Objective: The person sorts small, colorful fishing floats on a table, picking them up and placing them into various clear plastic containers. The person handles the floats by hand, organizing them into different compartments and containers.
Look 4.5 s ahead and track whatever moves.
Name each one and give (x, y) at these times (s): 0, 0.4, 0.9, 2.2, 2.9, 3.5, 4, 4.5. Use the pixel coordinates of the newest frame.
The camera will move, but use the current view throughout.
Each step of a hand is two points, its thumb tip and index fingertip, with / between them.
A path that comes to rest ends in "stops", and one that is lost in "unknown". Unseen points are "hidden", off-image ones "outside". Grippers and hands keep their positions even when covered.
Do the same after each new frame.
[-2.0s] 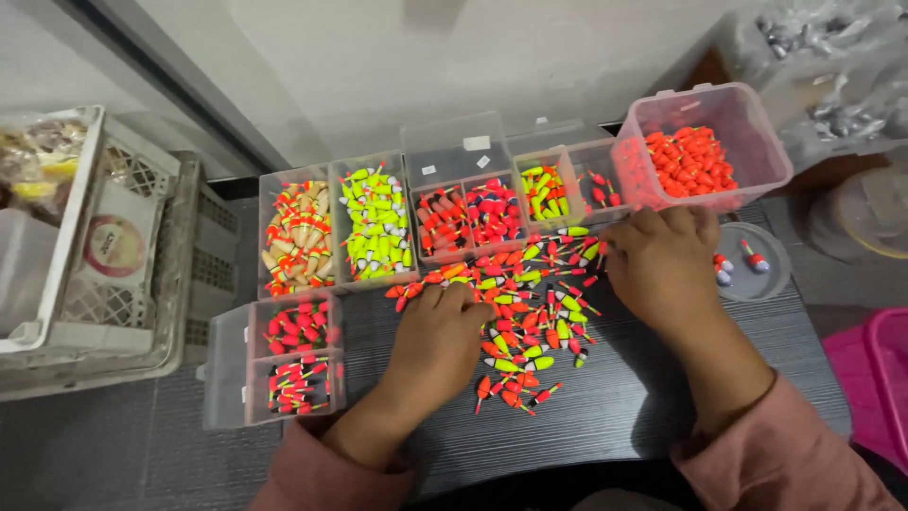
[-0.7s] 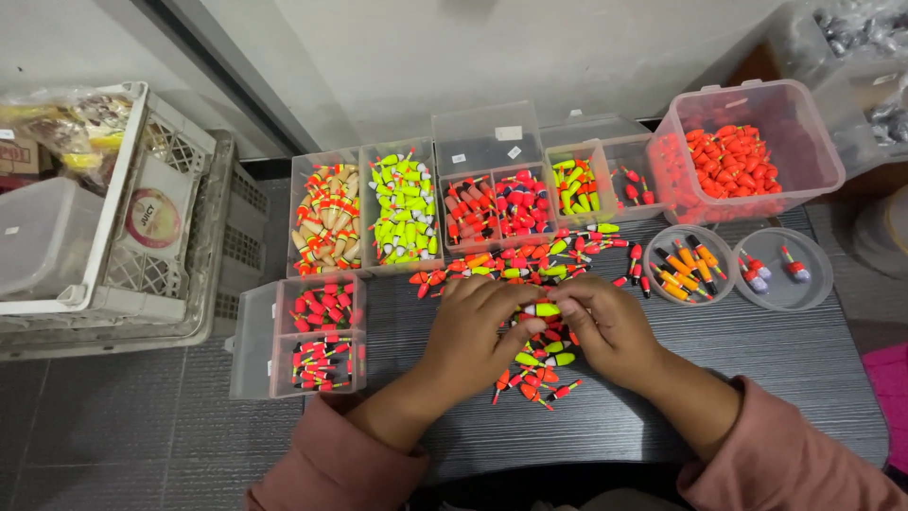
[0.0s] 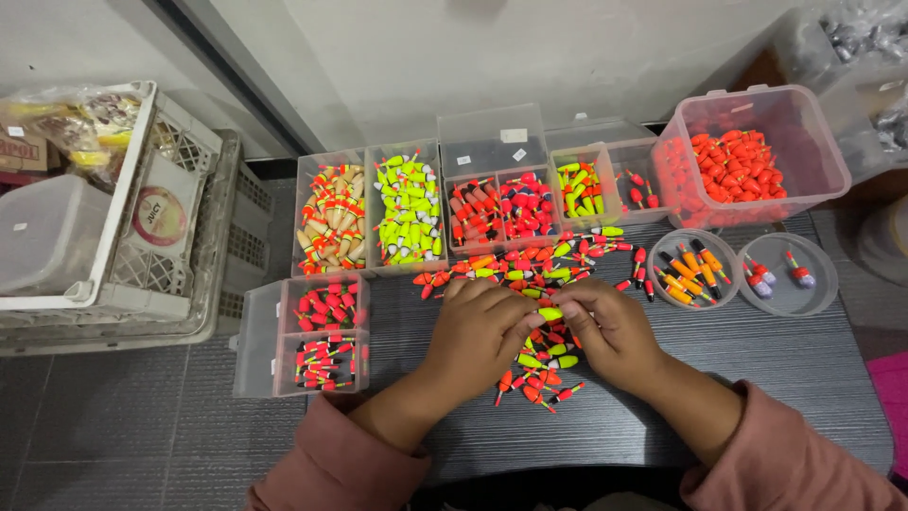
yellow and white fishing float: (548, 314) (544, 316) (542, 319) (490, 277) hidden hidden hidden hidden
left hand: (539, 317)/(540, 306) (546, 328)/(543, 301) (549, 328)/(544, 302) (488, 291)/(483, 273) (513, 338)/(518, 322) (518, 322)/(520, 304) (529, 321)/(529, 306) (537, 326)/(539, 300)
right hand: (570, 298)/(551, 291) (569, 301)/(549, 298) (564, 307)/(545, 301) (563, 298)/(551, 274) (529, 363)/(540, 345) (537, 320)/(542, 307) (549, 313)/(549, 324) (560, 305)/(556, 327)

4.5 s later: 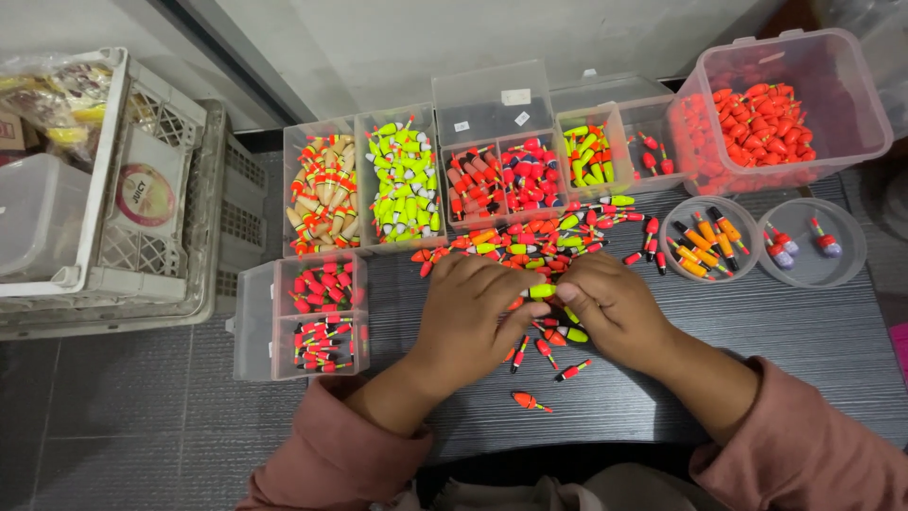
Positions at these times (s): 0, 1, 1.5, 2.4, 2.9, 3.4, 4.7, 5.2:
left hand: (540, 306)/(543, 278) (546, 308)/(544, 280) (549, 310)/(548, 288) (542, 300)/(544, 281) (415, 235)/(395, 212) (532, 304)/(527, 279) (545, 305)/(539, 277) (536, 301)/(539, 293)
right hand: (565, 283)/(561, 306) (566, 287)/(563, 310) (564, 291)/(565, 315) (566, 283)/(565, 307) (540, 302)/(545, 289) (543, 298)/(544, 282) (557, 284)/(554, 293) (564, 288)/(558, 294)

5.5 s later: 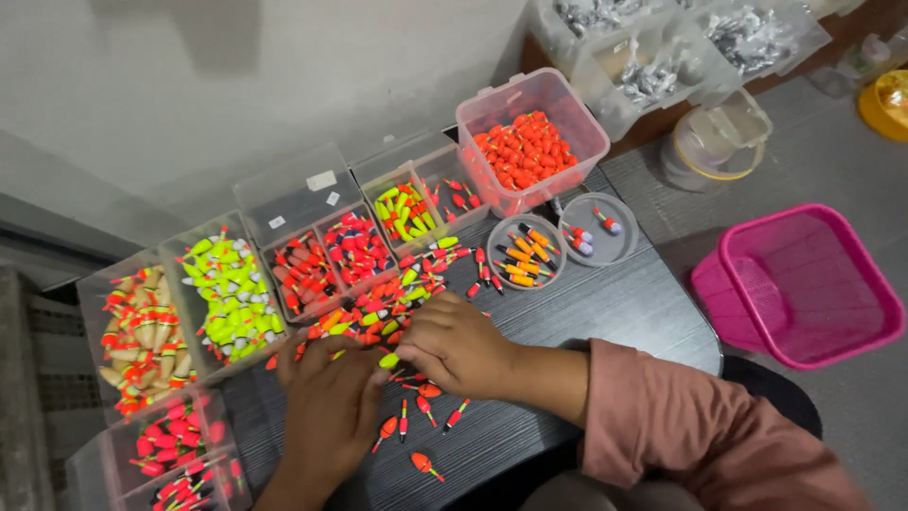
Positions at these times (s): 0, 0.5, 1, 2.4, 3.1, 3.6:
pile of mixed colorful fishing floats: (383, 312) (383, 312) (383, 312) (383, 312) (390, 326) (392, 343)
left hand: (380, 373)/(386, 364) (379, 378)/(385, 350) (387, 369)/(382, 347) outside/(419, 446) (439, 386)/(430, 357) (347, 389)/(297, 356)
right hand: (401, 351)/(409, 351) (412, 343)/(414, 348) (409, 335)/(419, 348) (430, 389)/(429, 370) (420, 323)/(410, 303) (455, 422)/(468, 326)

